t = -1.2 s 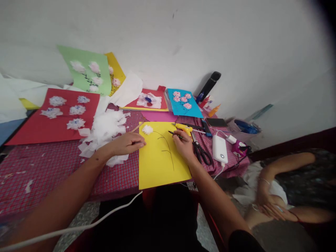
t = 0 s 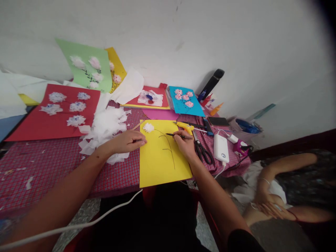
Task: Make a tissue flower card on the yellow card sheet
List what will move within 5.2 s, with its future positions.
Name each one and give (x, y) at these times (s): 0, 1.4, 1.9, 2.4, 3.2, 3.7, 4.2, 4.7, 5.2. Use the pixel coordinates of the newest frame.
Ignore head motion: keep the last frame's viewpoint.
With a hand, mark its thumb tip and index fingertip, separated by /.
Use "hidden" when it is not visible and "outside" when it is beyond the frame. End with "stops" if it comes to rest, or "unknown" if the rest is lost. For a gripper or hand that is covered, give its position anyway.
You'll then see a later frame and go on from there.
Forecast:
black pen: (177, 136) (177, 131) (181, 132) (180, 152) (167, 141) (180, 143) (180, 159) (180, 171) (178, 169)
right hand: (176, 136)/(173, 136) (174, 131)/(172, 131) (179, 132)/(177, 131) (179, 152)/(176, 149) (165, 142)/(161, 138) (178, 144)/(176, 141) (178, 158)/(175, 158) (177, 171)/(174, 169) (177, 171)/(173, 168)

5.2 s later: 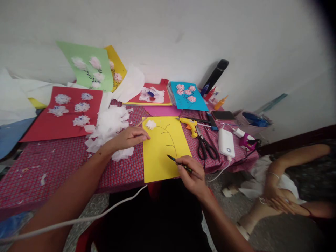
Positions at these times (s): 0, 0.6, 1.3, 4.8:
black pen: (182, 165) (184, 154) (189, 152) (172, 139)
right hand: (180, 167)/(176, 163) (182, 152)/(180, 152) (186, 151)/(185, 147) (172, 140)/(169, 138)

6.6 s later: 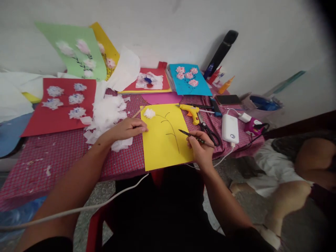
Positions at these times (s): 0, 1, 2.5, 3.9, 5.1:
black pen: (193, 137) (182, 151) (174, 120) (182, 129) (193, 131)
right hand: (190, 137)/(190, 134) (181, 152)/(177, 149) (169, 129)/(165, 127) (175, 136)/(173, 135) (189, 130)/(186, 127)

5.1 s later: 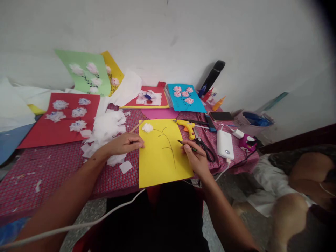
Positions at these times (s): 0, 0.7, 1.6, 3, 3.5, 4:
black pen: (188, 146) (191, 145) (183, 142) (179, 144) stops
right hand: (185, 146)/(182, 143) (187, 145)/(185, 142) (180, 143)/(179, 139) (179, 145)/(176, 143) stops

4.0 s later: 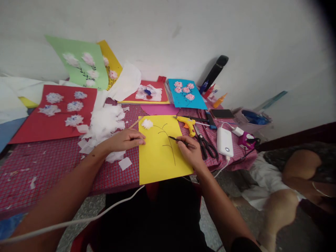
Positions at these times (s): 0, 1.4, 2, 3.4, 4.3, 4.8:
black pen: (181, 141) (183, 138) (190, 140) (182, 150) (177, 166) (174, 154)
right hand: (180, 142)/(176, 140) (182, 139)/(180, 137) (190, 141)/(187, 138) (181, 152)/(178, 148) (176, 166)/(170, 163) (173, 155)/(169, 152)

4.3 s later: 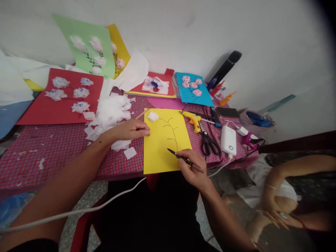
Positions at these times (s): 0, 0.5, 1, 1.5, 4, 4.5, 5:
black pen: (182, 158) (179, 147) (180, 146) (177, 148) (169, 135) (170, 134) (181, 148)
right hand: (181, 158)/(176, 154) (178, 148)/(175, 145) (178, 147)/(175, 144) (176, 149)/(172, 147) (167, 135)/(164, 133) (170, 135)/(166, 132) (180, 150)/(177, 147)

